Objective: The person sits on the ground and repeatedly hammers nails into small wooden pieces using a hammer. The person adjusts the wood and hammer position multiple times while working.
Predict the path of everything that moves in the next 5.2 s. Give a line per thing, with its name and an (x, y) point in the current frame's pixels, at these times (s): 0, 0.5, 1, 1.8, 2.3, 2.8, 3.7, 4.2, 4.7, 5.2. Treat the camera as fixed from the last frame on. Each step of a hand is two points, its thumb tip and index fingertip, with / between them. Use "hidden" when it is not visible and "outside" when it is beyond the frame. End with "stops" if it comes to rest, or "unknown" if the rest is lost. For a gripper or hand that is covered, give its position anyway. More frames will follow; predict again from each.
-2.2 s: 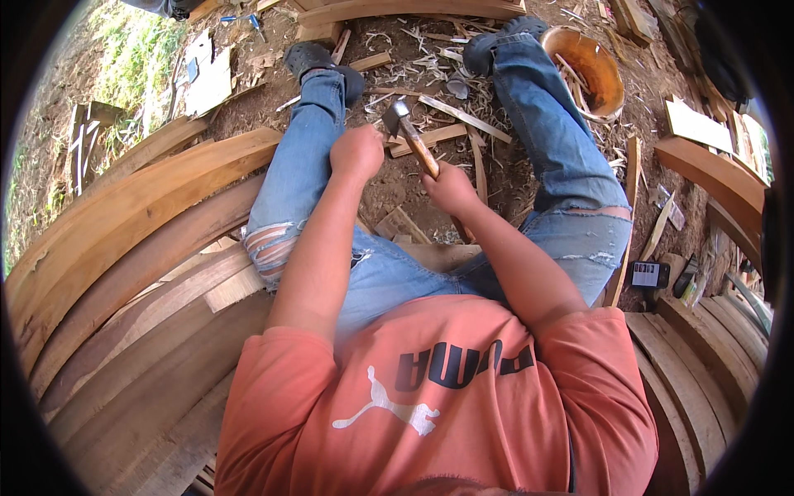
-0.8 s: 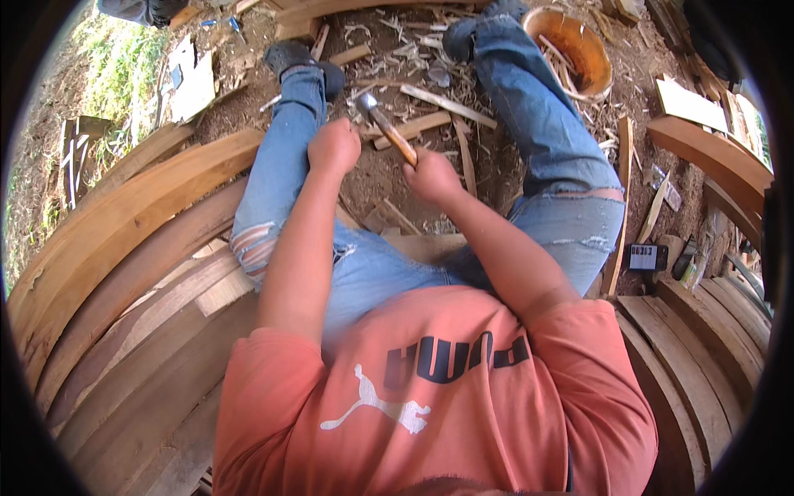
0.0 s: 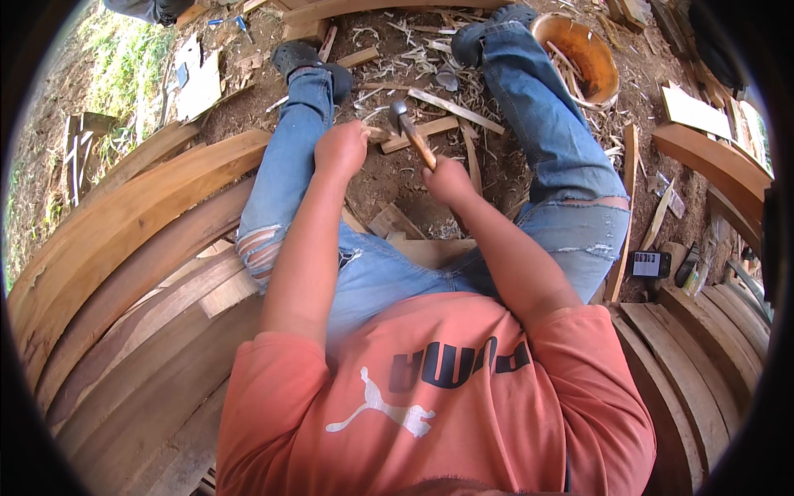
wooden-handled hatchet hammer: (422, 149) (410, 143) (415, 144) (413, 147) (410, 148) (408, 151) (408, 139) (417, 131) (404, 150) (406, 152)
right hand: (422, 167)/(430, 164) (410, 168)/(421, 165) (416, 167)/(424, 164) (415, 172)/(424, 170) (414, 170)/(423, 167) (415, 176)/(424, 172) (412, 164)/(421, 162) (414, 153)/(422, 153) (410, 171)/(419, 169) (413, 174)/(422, 171)

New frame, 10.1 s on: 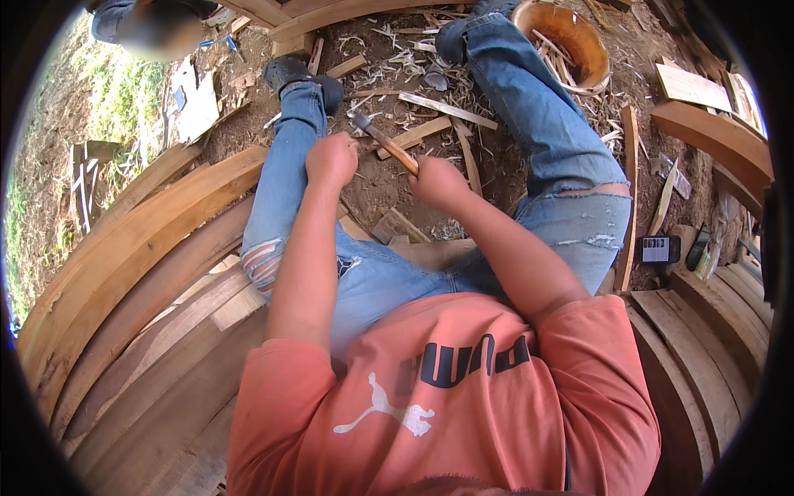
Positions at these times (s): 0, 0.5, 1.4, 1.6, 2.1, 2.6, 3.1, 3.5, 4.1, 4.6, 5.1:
wooden-handled hatchet hammer: (401, 156) (410, 152) (420, 130) (425, 135) (405, 138) (396, 142) (397, 131) (398, 138) (425, 126) (410, 131) (409, 137)
small wooden peg: (363, 144) (360, 144) (375, 137) (372, 138) (372, 137) (363, 130) (365, 126) (371, 134) hidden hidden hidden
left hand: (355, 146)/(346, 146) (353, 146)/(345, 148) (364, 138)/(357, 139) (362, 139)/(351, 141) (358, 141)/(349, 141) (356, 144)/(351, 140) (359, 143)/(357, 138) (361, 145)/(361, 144) (362, 143)/(366, 145) stops
right hand: (411, 176)/(419, 171) (415, 174)/(425, 171) (409, 145)/(416, 136) (419, 152)/(429, 141) (391, 138)/(405, 134) (378, 142)/(392, 134) (380, 129)/(393, 126) (381, 132)/(396, 129) (403, 124)/(421, 121) (390, 132)/(407, 128) (389, 135)/(406, 129)

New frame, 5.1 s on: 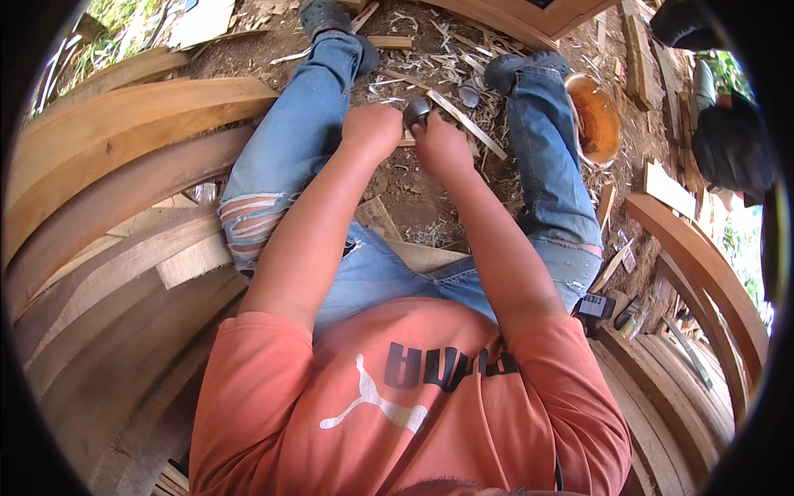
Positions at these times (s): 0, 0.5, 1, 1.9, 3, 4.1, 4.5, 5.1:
right hand: (418, 126)/(432, 127) (416, 125)/(430, 128) (420, 116)/(433, 118) (413, 118)/(425, 118) (405, 116)/(417, 114) (421, 120)/(432, 123) (419, 121)/(430, 122) (418, 131)/(428, 134)

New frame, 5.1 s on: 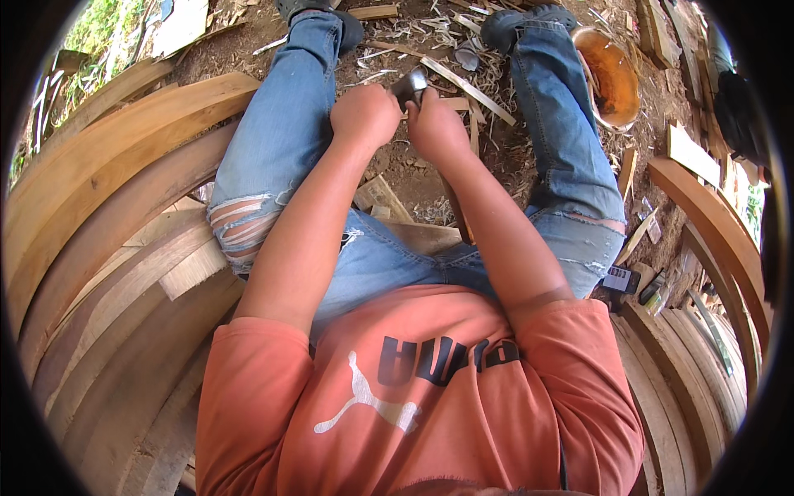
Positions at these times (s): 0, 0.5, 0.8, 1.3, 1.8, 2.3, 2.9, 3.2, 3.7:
wooden-handled hatchet hammer: (429, 120) (424, 114) (418, 115) (429, 114) (418, 99) (410, 106) (412, 86) (408, 89) (442, 92)
right hand: (412, 104)/(425, 106) (406, 101)/(419, 104) (403, 103)/(415, 106) (410, 97)/(423, 99) (401, 84)/(415, 85) (395, 94)/(408, 92) (395, 75)/(408, 77) (393, 87)/(405, 82) (424, 75)/(435, 78)

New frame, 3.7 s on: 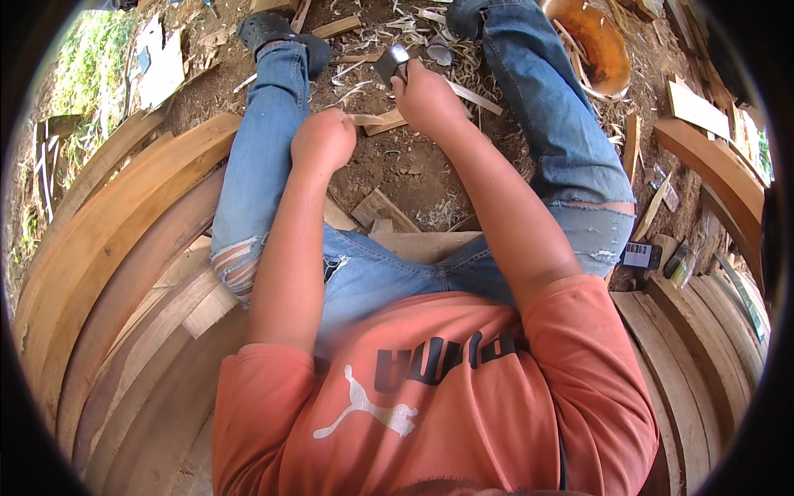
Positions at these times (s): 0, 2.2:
wooden-handled hatchet hammer: (418, 95) (401, 118)
right hand: (395, 83)/(409, 83) (380, 105)/(393, 102)

